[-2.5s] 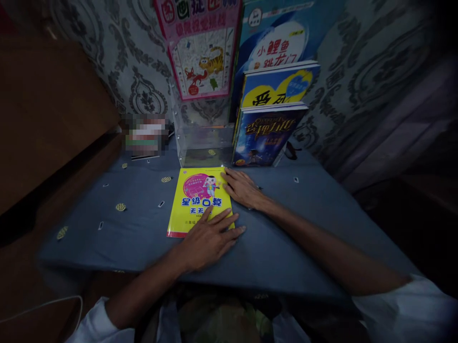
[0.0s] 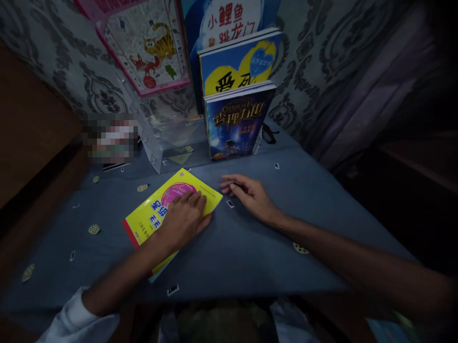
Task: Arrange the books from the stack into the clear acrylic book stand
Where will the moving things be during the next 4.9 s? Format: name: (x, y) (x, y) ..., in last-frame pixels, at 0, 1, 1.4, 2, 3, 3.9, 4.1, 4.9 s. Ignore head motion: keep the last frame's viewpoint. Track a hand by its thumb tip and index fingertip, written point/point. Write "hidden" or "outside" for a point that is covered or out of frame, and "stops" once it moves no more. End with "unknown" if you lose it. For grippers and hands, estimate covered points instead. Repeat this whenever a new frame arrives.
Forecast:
left hand: (210, 214)/(207, 204) (186, 206)/(186, 194) (163, 208)/(158, 196) (168, 198)/(166, 190) (194, 249)/(205, 241) (158, 208)/(158, 195) (155, 201)/(153, 190) (134, 227)/(143, 197)
right hand: (229, 184)/(219, 178) (222, 202)/(210, 199) (204, 200)/(195, 196) (197, 185)/(192, 176) (196, 204)/(191, 185) (199, 254)/(195, 212) (198, 249)/(194, 211) (199, 244)/(198, 193)

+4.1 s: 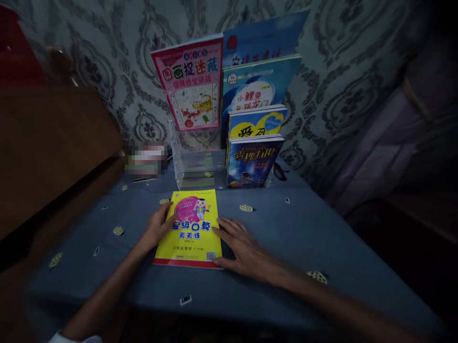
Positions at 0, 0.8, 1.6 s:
left hand: (177, 213)/(174, 203) (169, 227)/(173, 206) (161, 226)/(175, 224)
right hand: (212, 263)/(210, 229) (214, 259)/(215, 212) (228, 255)/(217, 252)

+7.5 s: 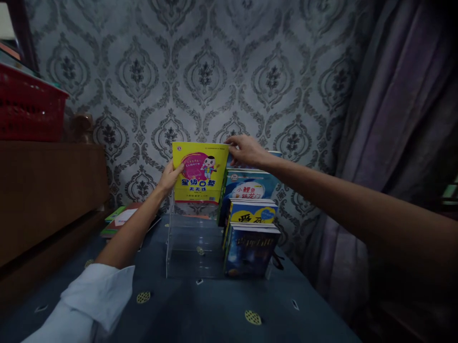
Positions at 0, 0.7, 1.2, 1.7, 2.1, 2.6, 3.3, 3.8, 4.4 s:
orange-bordered hidden picture book: (126, 215) (126, 215) (126, 215) (126, 215) (136, 216) (134, 221) (117, 281) outside outside
left hand: (188, 163)/(186, 158) (186, 166)/(186, 164) (185, 169)/(183, 166) (166, 170)/(165, 172) (150, 229)/(142, 218) (142, 229)/(138, 229) (121, 318)/(120, 321) outside outside
right hand: (228, 150)/(220, 147) (222, 149)/(217, 150) (224, 150)/(215, 150) (227, 192)/(216, 188) (204, 321)/(192, 319) (203, 313)/(193, 314) (204, 315)/(192, 313) outside (201, 328)/(194, 300)

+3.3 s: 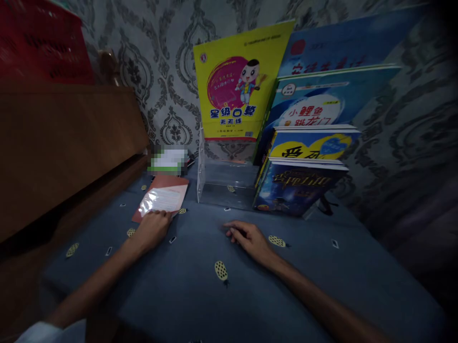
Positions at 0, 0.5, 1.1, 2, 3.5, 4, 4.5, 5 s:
orange-bordered hidden picture book: (162, 198) (204, 249) (228, 254) (232, 253) (271, 292) (250, 277) stops
left hand: (168, 218)/(168, 221) (203, 301)/(216, 285) (191, 289)/(216, 283) (209, 240)/(211, 222) (230, 242)/(222, 228) (223, 239)/(222, 224) (218, 232)/(224, 225) (219, 232)/(227, 223)
right hand: (230, 229)/(220, 227) (213, 263)/(199, 256) (227, 236)/(223, 220) (246, 240)/(240, 225) (280, 225)/(269, 222) (261, 232)/(267, 215) (265, 235)/(264, 223) (273, 239)/(268, 231)

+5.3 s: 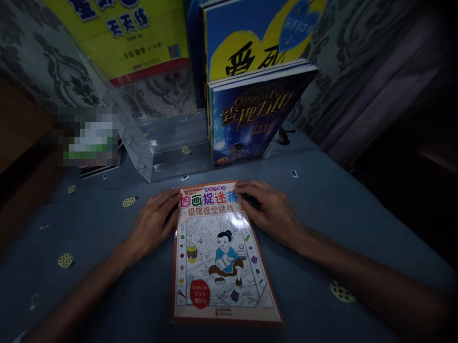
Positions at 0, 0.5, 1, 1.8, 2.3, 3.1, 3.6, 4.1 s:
left hand: (178, 210)/(186, 196) (191, 208)/(202, 193) (216, 200)/(226, 189) (228, 195)/(237, 184) (227, 195)/(238, 184) (186, 199)/(187, 189) (214, 198)/(224, 183) (224, 196)/(240, 181)
right hand: (241, 197)/(229, 194) (241, 198)/(228, 195) (247, 193)/(228, 181) (244, 193)/(228, 176) (244, 196)/(226, 182) (232, 204)/(225, 181) (231, 203)/(225, 183) (236, 213)/(227, 191)

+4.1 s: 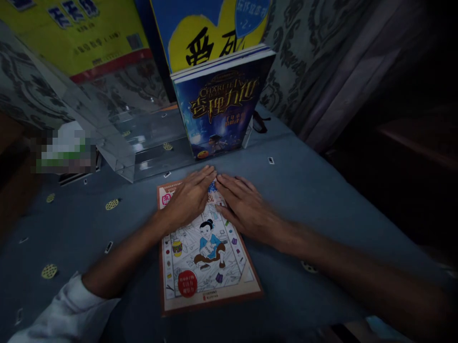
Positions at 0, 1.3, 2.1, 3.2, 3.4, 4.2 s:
orange-bordered hidden picture book: (203, 238) (199, 229) (198, 228) (197, 230) (197, 232) (194, 239)
left hand: (205, 189)/(220, 173) (203, 183)/(220, 170) (212, 200)/(231, 190) (225, 247)/(248, 234) (232, 265)/(254, 250) (228, 293)/(259, 277)
right hand: (216, 204)/(208, 184) (243, 280)/(224, 217) (243, 281)/(226, 220) (242, 285)/(234, 220) (242, 285)/(231, 224) (247, 286)/(226, 249)

